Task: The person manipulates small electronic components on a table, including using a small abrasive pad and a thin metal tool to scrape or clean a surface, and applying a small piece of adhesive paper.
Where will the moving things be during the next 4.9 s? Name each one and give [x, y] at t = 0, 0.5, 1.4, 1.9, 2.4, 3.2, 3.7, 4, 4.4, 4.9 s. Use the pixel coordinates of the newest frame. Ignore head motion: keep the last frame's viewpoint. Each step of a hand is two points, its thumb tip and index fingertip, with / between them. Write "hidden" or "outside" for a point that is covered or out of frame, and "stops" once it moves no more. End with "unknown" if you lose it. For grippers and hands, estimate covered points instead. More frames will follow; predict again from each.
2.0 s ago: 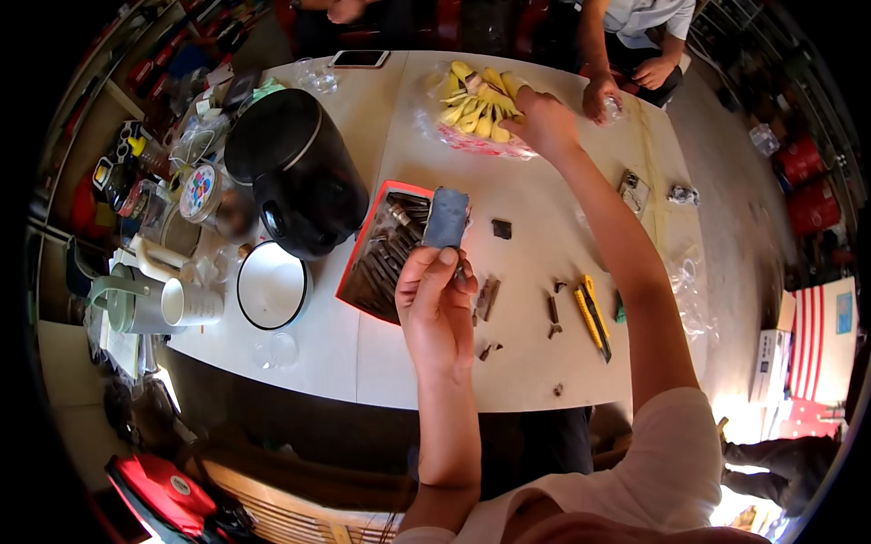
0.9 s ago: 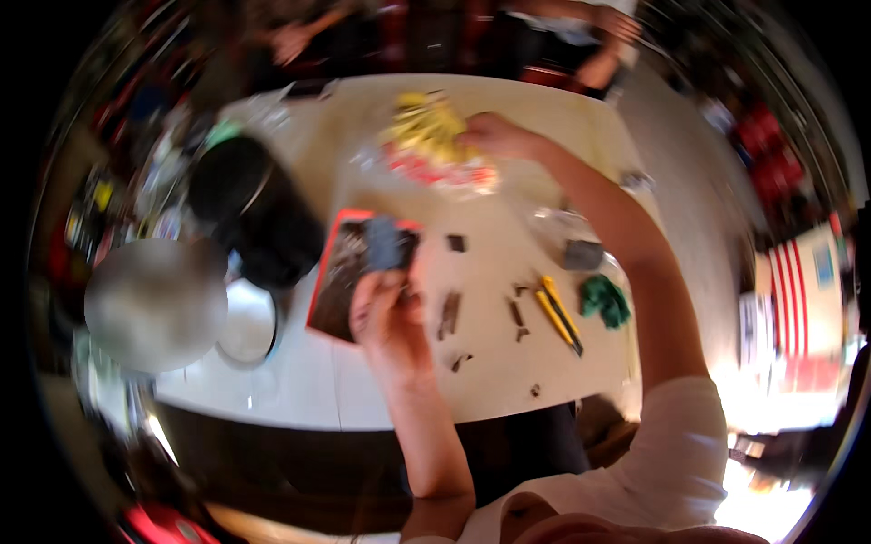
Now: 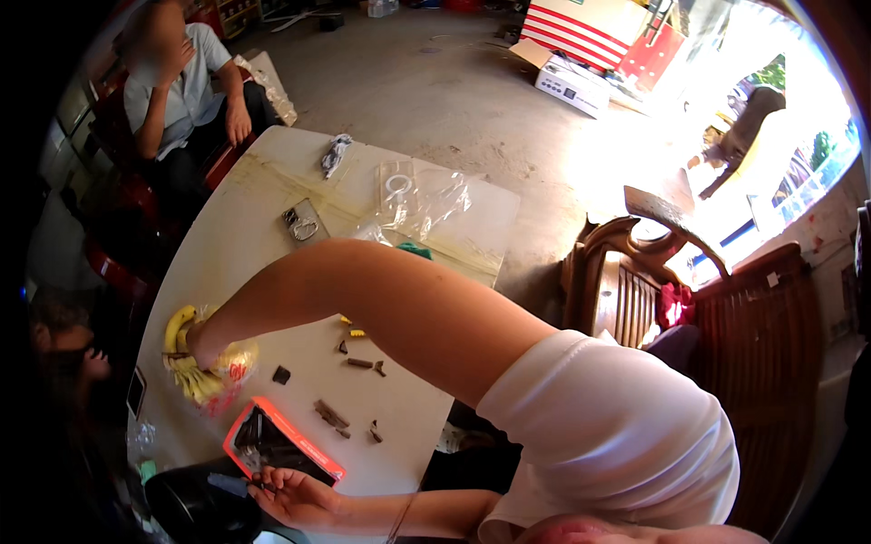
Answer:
bunch of bananas in a plastic bag: [204, 364] [199, 384] [197, 393] [182, 359] [186, 351] stops
folded gray sandpaper piece: [229, 484] [233, 497] [233, 503] [245, 527] [256, 475] [392, 291] [391, 281] [395, 257] [381, 277] [385, 287]
small dark metal bit: hidden [267, 500] [267, 502] [279, 526] [300, 489] hidden hidden hidden hidden hidden
black electric kettle: [201, 506] [201, 506] [201, 506] [201, 506] [201, 506] [201, 506] [201, 506] [201, 506] [201, 506] [181, 484]
left hand: [252, 489]/[248, 477] [257, 509]/[254, 504] [259, 515]/[255, 511] [268, 535]/[267, 531] [282, 488]/[280, 487] [389, 321]/[384, 318] [392, 310]/[385, 307] [289, 393]/[272, 391] [224, 500]/[220, 501] [190, 413]/[189, 418]
right hand: [200, 368]/[217, 361] [183, 382]/[212, 368] [215, 402]/[216, 364] [202, 342]/[188, 324] [216, 365]/[194, 346] [396, 294]/[388, 301] [389, 292]/[384, 293] [389, 275]/[384, 274] [378, 290]/[375, 291] [383, 300]/[379, 299]

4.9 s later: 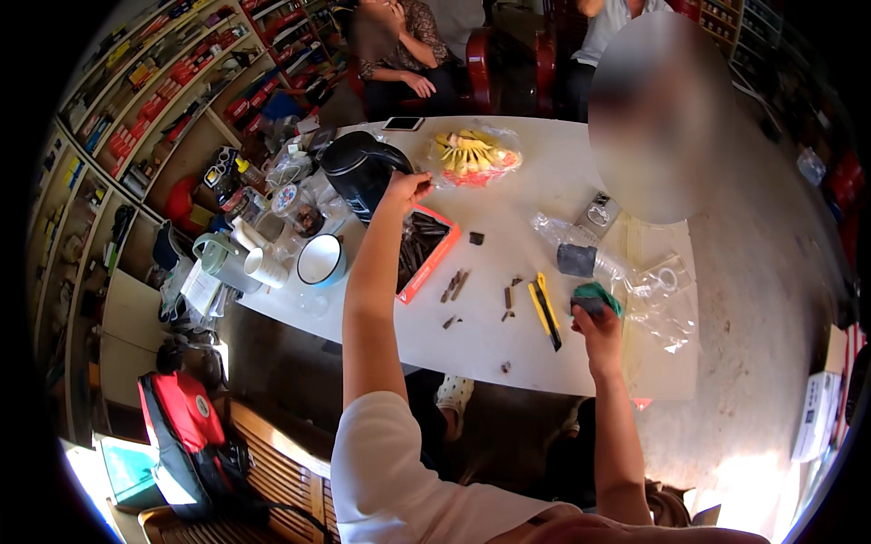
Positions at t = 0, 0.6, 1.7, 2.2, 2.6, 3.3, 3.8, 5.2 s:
small dark metal bit: hidden hidden hidden hidden hidden hidden [552, 287] [572, 292]
left hand: [428, 174]/[424, 174] [357, 142]/[358, 144] [425, 202]/[415, 193] [561, 299]/[567, 294] [568, 304]/[571, 301] [563, 299]/[565, 292] [550, 286]/[559, 272] [566, 297]/[571, 278]
right hand: [576, 307]/[576, 305] [581, 303]/[582, 303] [592, 302]/[591, 301] [595, 295]/[592, 294] [579, 304]/[580, 302] [576, 296]/[576, 295] [576, 299]/[579, 294] [582, 307]/[590, 301]

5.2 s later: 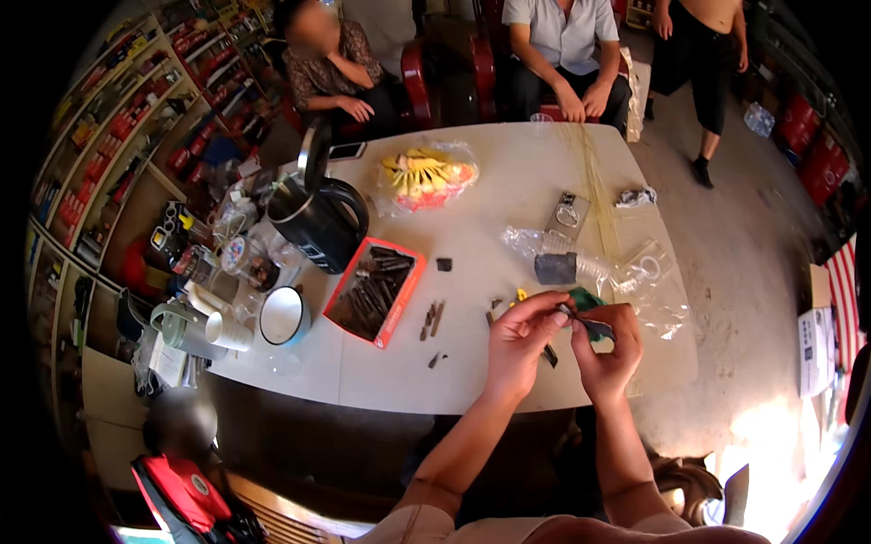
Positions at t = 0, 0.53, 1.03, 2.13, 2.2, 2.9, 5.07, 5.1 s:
folded gray sandpaper piece: [593, 328] [584, 325] [588, 331] [602, 345] [604, 346] [599, 351] [610, 323] [609, 319]
small dark metal bit: [565, 311] [554, 312] [554, 316] [553, 321] [554, 322] [561, 328] stops
left hand: [560, 318]/[561, 296] [558, 323]/[557, 301] [552, 323]/[554, 304] [548, 326]/[548, 299] [552, 328]/[550, 302] [556, 335]/[554, 308] [547, 334]/[549, 309] [546, 334]/[548, 309]
right hand: [579, 325]/[587, 318] [573, 325]/[581, 318] [570, 325]/[579, 317] [574, 339]/[584, 329] [573, 341]/[583, 333] [573, 338]/[585, 329] [589, 338]/[582, 324] [590, 336]/[580, 323]

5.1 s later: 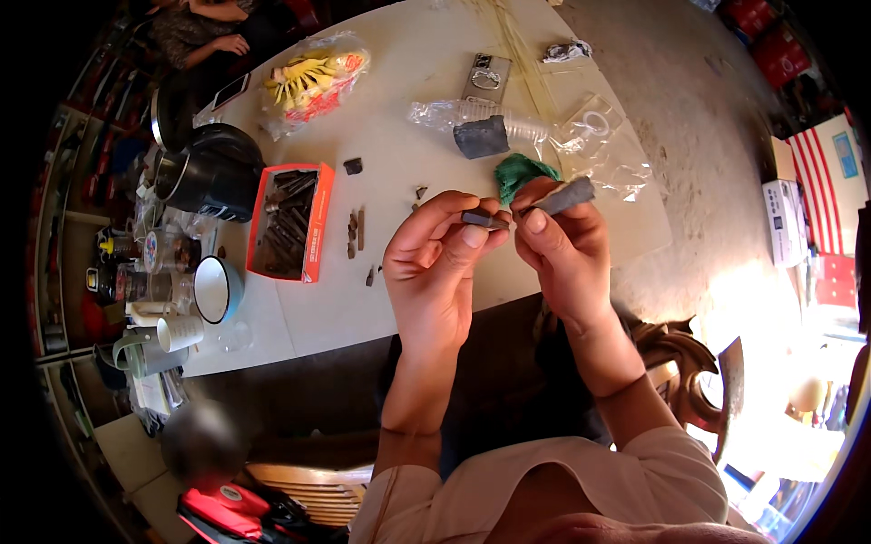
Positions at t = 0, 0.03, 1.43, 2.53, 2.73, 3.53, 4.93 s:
folded gray sandpaper piece: [561, 197] [558, 192] [558, 217] [542, 249] [548, 252] [536, 249] [509, 252]
small dark metal bit: [483, 219] [483, 220] [487, 220] [483, 224] [491, 228] [480, 232] [448, 238]
left hand: [474, 228]/[469, 192] [472, 227]/[467, 192] [481, 231]/[470, 198] [480, 233]/[473, 205] [488, 237]/[481, 208] [479, 240]/[469, 212] [445, 245]/[431, 218]
right hand: [535, 221]/[521, 204] [537, 219]/[519, 202] [519, 232]/[522, 223] [514, 239]/[525, 221] [518, 236]/[531, 225] [508, 241]/[518, 221] [483, 247]/[491, 227]

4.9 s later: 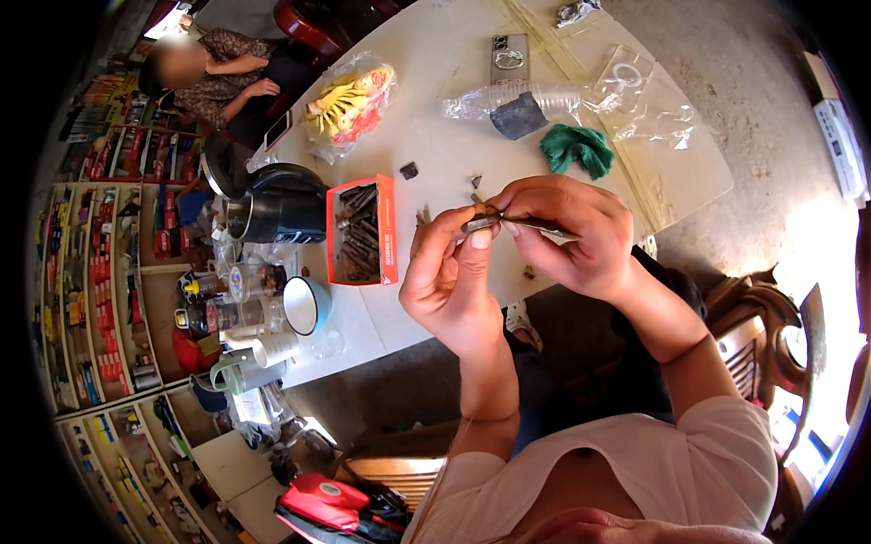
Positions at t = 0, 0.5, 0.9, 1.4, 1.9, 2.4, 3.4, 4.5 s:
left hand: [479, 231]/[462, 208] [487, 227]/[464, 206] [480, 227]/[462, 209] [485, 222]/[465, 202] [479, 217]/[467, 197] [462, 235]/[444, 202] [478, 236]/[456, 203] [478, 239]/[457, 212]

